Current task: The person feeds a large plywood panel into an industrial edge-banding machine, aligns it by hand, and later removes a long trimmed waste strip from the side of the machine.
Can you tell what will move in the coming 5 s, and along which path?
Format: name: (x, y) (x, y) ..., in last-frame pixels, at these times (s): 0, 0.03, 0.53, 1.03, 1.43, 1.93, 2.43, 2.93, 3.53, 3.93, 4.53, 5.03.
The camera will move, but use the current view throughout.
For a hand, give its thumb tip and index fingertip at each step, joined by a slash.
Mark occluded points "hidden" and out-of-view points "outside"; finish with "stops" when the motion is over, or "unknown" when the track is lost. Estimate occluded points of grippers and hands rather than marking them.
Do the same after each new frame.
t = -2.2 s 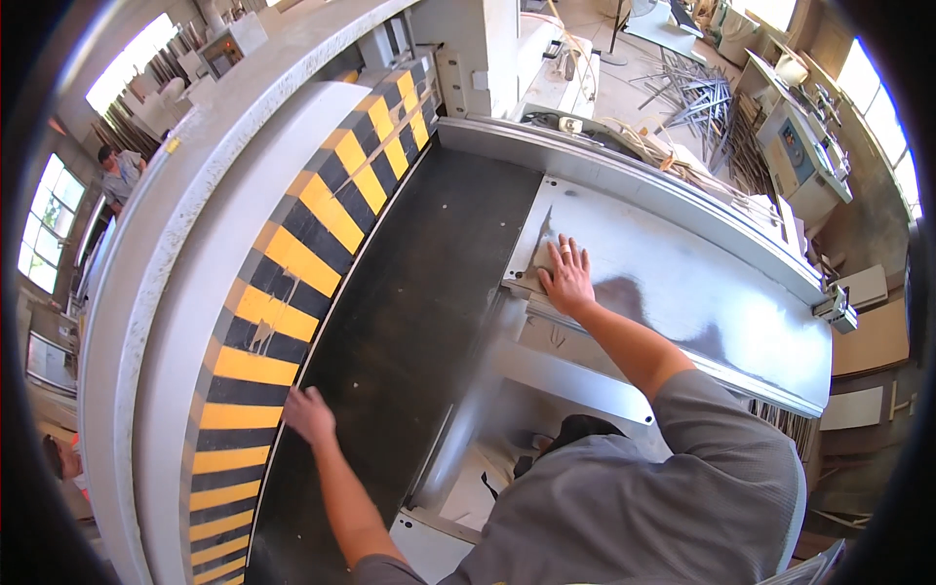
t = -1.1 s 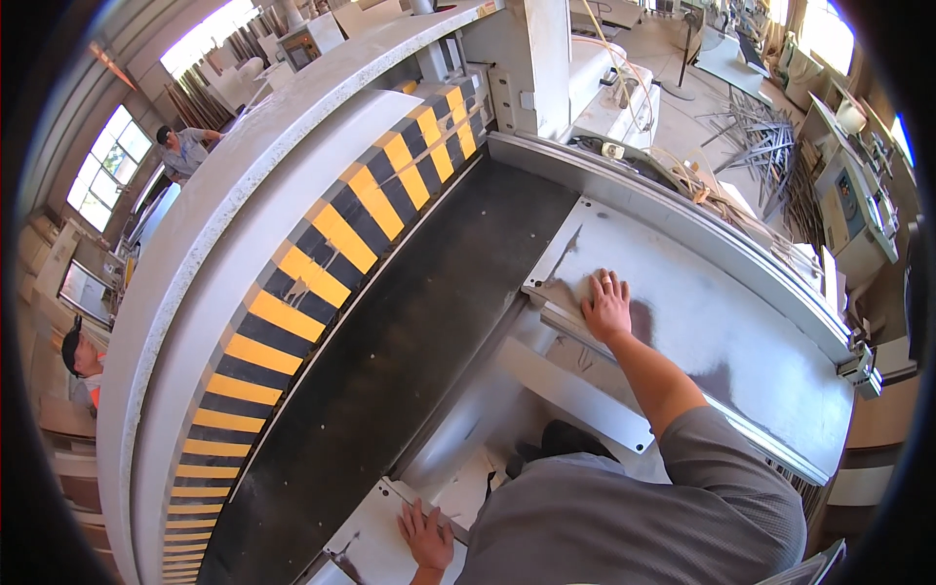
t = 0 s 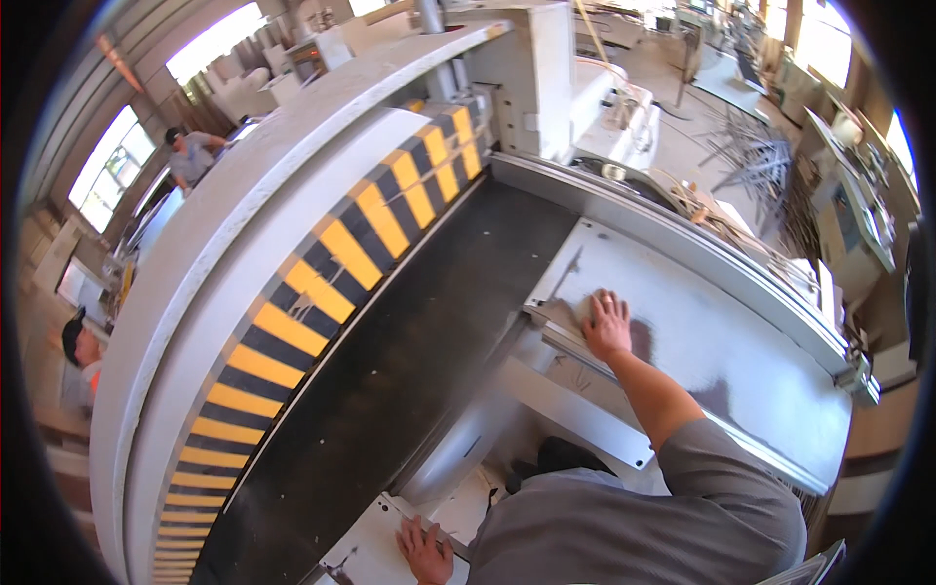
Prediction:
left hand: (447, 539)/(434, 520) (447, 539)/(433, 521) (443, 543)/(432, 525) (430, 555)/(418, 538) (428, 555)/(414, 538) (431, 556)/(415, 537) (430, 557)/(413, 538) (435, 559)/(423, 543) unknown

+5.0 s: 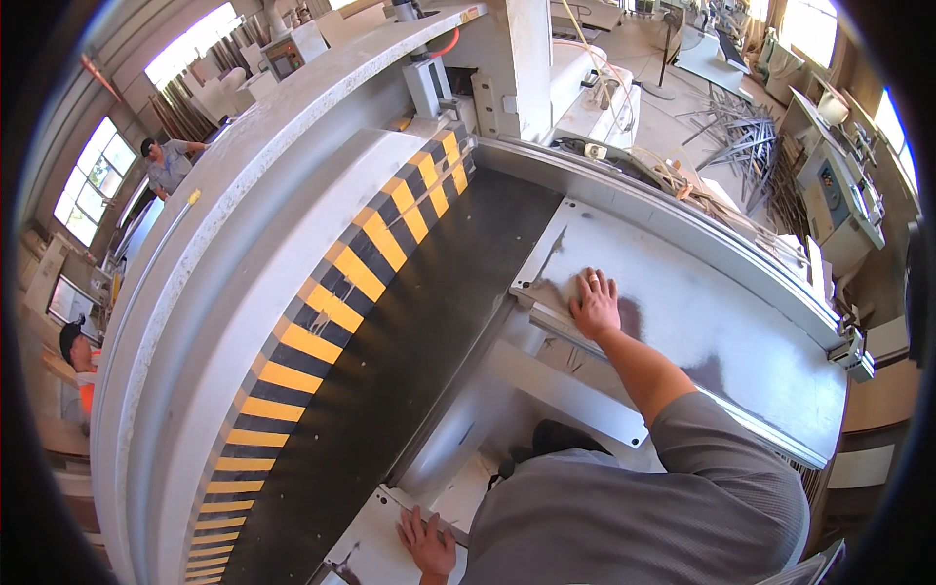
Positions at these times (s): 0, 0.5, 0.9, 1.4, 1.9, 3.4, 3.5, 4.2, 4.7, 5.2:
long thin dark patterned panel strip: hidden hidden hidden hidden hidden hidden hidden (333, 359) (350, 350) (408, 414)
left hand: (450, 531)/(438, 517) (449, 532)/(436, 518) (450, 529)/(439, 516) (451, 528)/(439, 515) (452, 529)/(439, 514) (375, 407)/(355, 395) (372, 396)/(352, 385) (361, 373)/(342, 364) (352, 374)/(328, 373) (416, 473)/(389, 466)

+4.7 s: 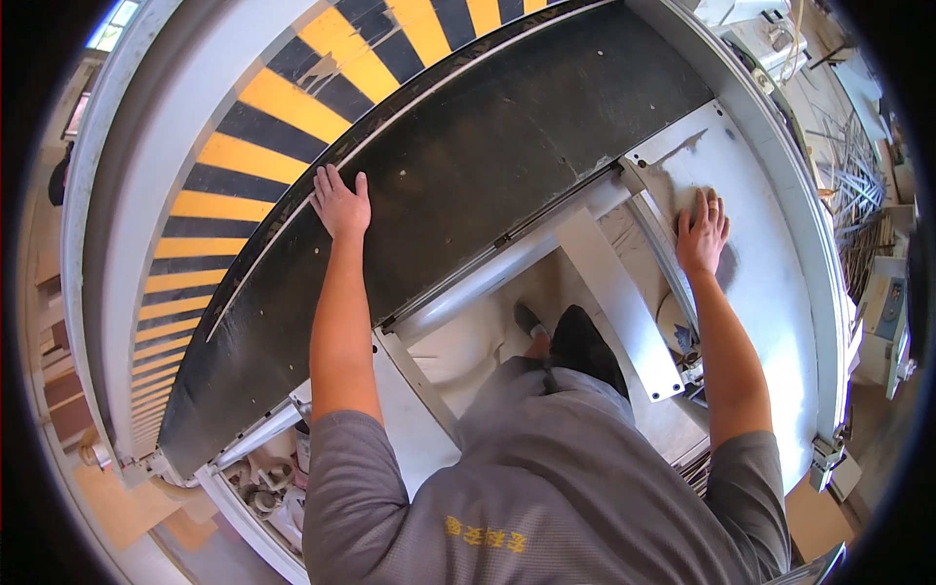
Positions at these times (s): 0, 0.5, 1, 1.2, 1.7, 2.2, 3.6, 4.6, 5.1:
long thin dark patterned panel strip: (366, 140) (415, 250) (424, 299) (425, 297) (449, 309) (478, 312) (493, 298) (453, 339) (446, 340)
left hand: (358, 174)/(327, 166) (397, 334)/(366, 315) (406, 350)/(375, 331) (410, 345)/(389, 326) (412, 361)/(397, 346) (435, 354)/(414, 333) (430, 356)/(413, 346) (449, 370)/(431, 352) (484, 399)/(469, 376)
right hand: (687, 211)/(703, 192) (685, 208)/(702, 189) (686, 202)/(703, 184) (687, 203)/(703, 185) (693, 202)/(716, 181) (719, 201)/(742, 194) (708, 199)/(729, 188) (706, 195)/(725, 181) (704, 193)/(723, 180)

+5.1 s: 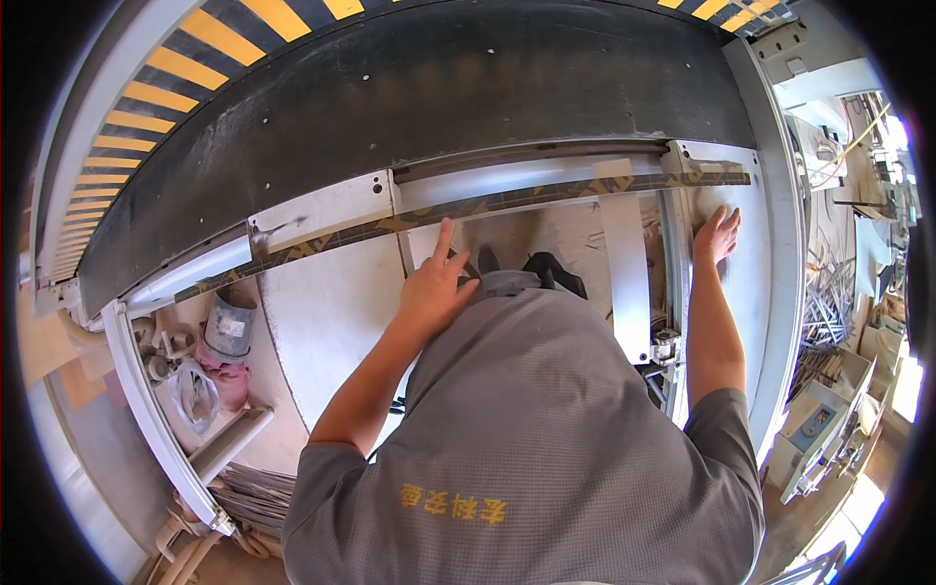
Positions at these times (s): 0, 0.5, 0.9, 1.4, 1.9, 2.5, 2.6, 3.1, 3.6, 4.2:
long thin dark patterned panel strip: (459, 209) (448, 212) (444, 213) (436, 215) (426, 217) (405, 221) (405, 221) (414, 228) (468, 325) (238, 388)
left hand: (474, 284)/(464, 257) (457, 290)/(448, 260) (449, 288)/(438, 255) (440, 287)/(425, 260) (421, 280)/(400, 258) (513, 245)/(509, 209) (528, 257)/(529, 232) (452, 211)/(462, 212) (354, 352)/(359, 337) (111, 464)/(94, 406)
right hand: (723, 207)/(739, 209) (722, 206)/(738, 207) (722, 206)/(738, 207) (722, 204)/(738, 207) (723, 205)/(738, 207) (726, 204)/(744, 209) (726, 203)/(745, 209) (749, 216)/(761, 223) (740, 242)/(741, 235) (572, 311)/(552, 316)

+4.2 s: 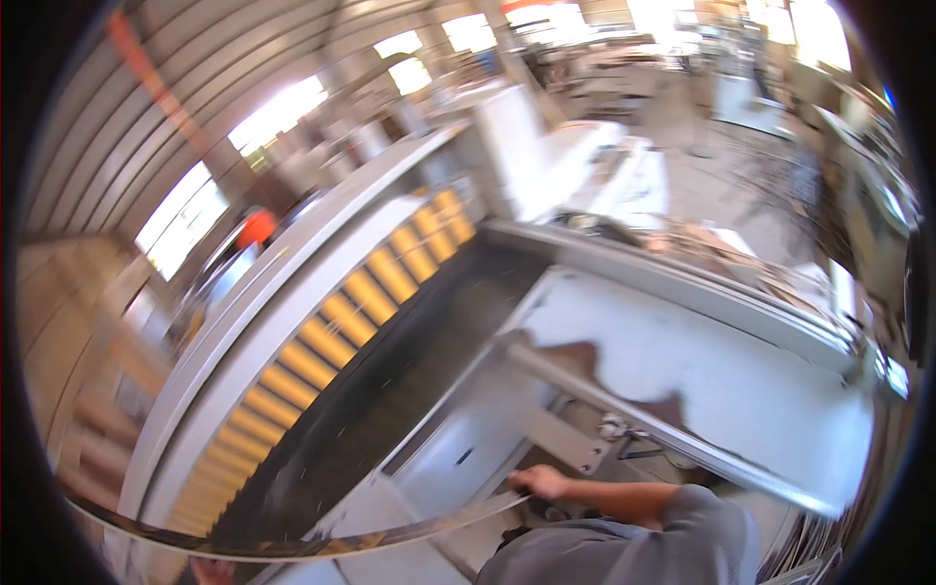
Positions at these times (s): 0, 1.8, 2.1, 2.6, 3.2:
left hand: (208, 576)/(207, 555) outside outside unknown
right hand: (512, 472)/(518, 486) (761, 455)/(778, 426) (761, 455)/(777, 434) outside unknown

